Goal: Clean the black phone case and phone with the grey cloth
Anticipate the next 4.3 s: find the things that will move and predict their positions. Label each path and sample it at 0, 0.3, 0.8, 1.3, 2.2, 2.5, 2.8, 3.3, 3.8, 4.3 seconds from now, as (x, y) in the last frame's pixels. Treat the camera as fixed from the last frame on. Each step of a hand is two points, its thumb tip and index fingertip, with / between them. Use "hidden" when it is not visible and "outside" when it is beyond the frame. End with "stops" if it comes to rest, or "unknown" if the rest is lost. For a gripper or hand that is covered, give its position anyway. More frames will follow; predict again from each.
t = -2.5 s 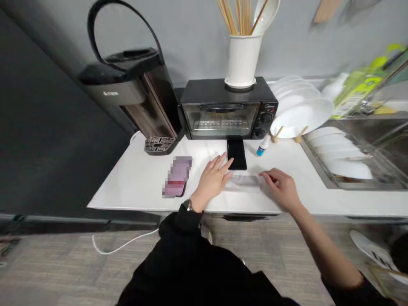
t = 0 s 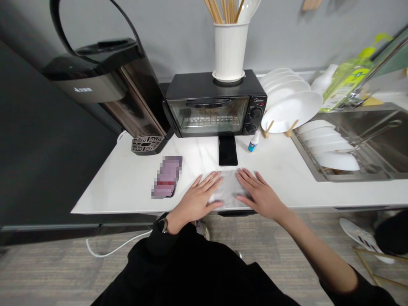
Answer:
small white and blue spray bottle: (253, 144) (253, 144) (253, 144) (228, 204) (274, 207) (256, 186) (243, 178) stops
clear spray bottle cap: (258, 134) (258, 134) (258, 134) (217, 201) hidden hidden hidden hidden hidden hidden
left hand: (223, 205)/(225, 179) (220, 199)/(223, 175) (222, 204)/(228, 179) (227, 203)/(224, 190) (205, 170)/(199, 185) (202, 172)/(198, 188) stops
right hand: (238, 196)/(236, 172) (233, 196)/(231, 173) (248, 170)/(252, 153) (228, 206)/(225, 201) (270, 190)/(260, 197) (251, 190)/(243, 175) (239, 181)/(232, 174) (238, 181)/(232, 173) (237, 182)/(235, 168) (230, 175)/(238, 179)

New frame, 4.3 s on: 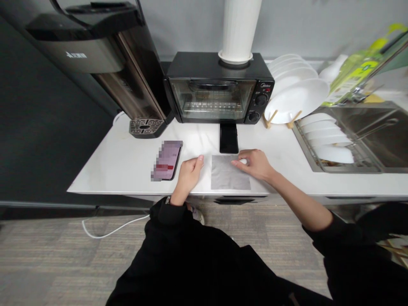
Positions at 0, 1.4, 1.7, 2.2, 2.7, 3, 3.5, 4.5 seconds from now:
small white and blue spray bottle: (244, 162) (243, 158) (247, 165) (255, 199) (265, 132) stops
black translucent phone case: hidden hidden hidden hidden hidden hidden (221, 138) (232, 142)
left hand: (202, 156)/(198, 173) (203, 156)/(199, 173) (201, 157)/(201, 174) (255, 203)/(245, 199) (229, 172)/(228, 167) (235, 142)/(219, 135) (220, 148)/(211, 136) (226, 150)/(226, 133)
right hand: (230, 161)/(238, 166) (234, 160)/(236, 157) (237, 166)/(241, 162) (239, 207)/(244, 198) (264, 120)/(260, 127) (260, 126)/(266, 120) (239, 137)/(236, 138) (241, 120)/(230, 130)

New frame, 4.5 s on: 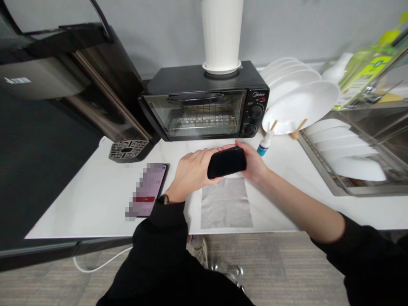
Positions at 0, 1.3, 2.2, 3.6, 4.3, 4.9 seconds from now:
black smartphone: (226, 162) (220, 151) (187, 144) (217, 159) (216, 170) (216, 170)
black translucent phone case: (226, 164) (220, 152) (220, 155) (240, 180) (227, 172) (197, 201)
left hand: (220, 173)/(218, 152) (220, 171)/(210, 139) (199, 158)/(187, 130) (218, 169)/(219, 143) (209, 165)/(213, 147) (196, 222)/(184, 192)
right hand: (235, 137)/(223, 150) (234, 142)/(228, 146) (244, 138)/(237, 135) (247, 134)/(233, 147) (242, 137)/(230, 141) (234, 193)/(237, 185)

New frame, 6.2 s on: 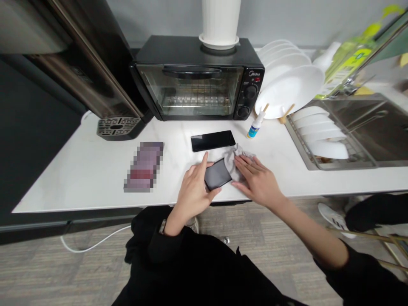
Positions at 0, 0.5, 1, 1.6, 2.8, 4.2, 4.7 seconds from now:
grey cleaning cloth: (237, 162) (237, 160) (235, 161) (234, 160) (229, 164) (214, 168) (214, 168)
black translucent phone case: (222, 172) (221, 172) (220, 172) (220, 170) (217, 171) (226, 166) (228, 165)
right hand: (232, 181)/(234, 160) (234, 179)/(232, 163) (233, 184)/(231, 166) (231, 175)/(233, 160) (220, 180)/(229, 159) (205, 197)/(202, 183) (207, 201)/(205, 185)

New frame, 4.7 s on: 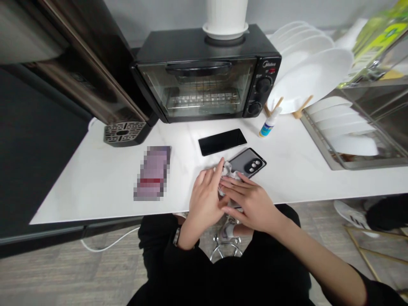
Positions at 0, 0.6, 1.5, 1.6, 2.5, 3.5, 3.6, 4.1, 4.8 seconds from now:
grey cleaning cloth: (228, 174) (235, 178) (224, 180) (233, 178) (229, 185) (236, 180) (252, 168) (253, 169) (239, 168)
black translucent phone case: (241, 168) (241, 169) (240, 173) stops
right hand: (221, 208)/(217, 190) (228, 204)/(224, 189) (213, 209)/(214, 189) (228, 197)/(227, 183) (225, 205)/(223, 192) (238, 201)/(233, 185) (251, 185)/(248, 172) (249, 187)/(246, 175) (226, 196)/(228, 176)

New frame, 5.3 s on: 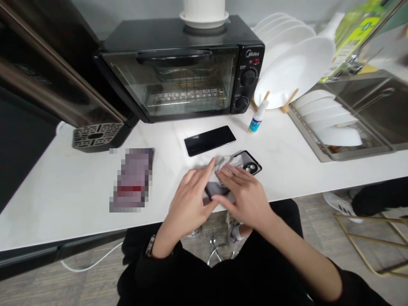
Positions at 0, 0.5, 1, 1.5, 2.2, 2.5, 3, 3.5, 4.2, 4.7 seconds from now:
grey cleaning cloth: (224, 167) (225, 167) (215, 180) (217, 182) (228, 178) (215, 185) (215, 182) (211, 185) (241, 166) (226, 170)
black translucent phone case: (232, 174) (232, 172) (231, 172) (231, 173) (230, 172) (231, 171) (235, 172) (234, 175) (224, 181) (230, 177)
right hand: (214, 197)/(217, 175) (214, 199)/(217, 176) (202, 219)/(208, 184) (203, 220)/(208, 185) (229, 201)/(227, 181) (204, 219)/(207, 189) (210, 213)/(210, 188) (206, 215)/(210, 187) (231, 184)/(233, 166) (219, 201)/(222, 175)

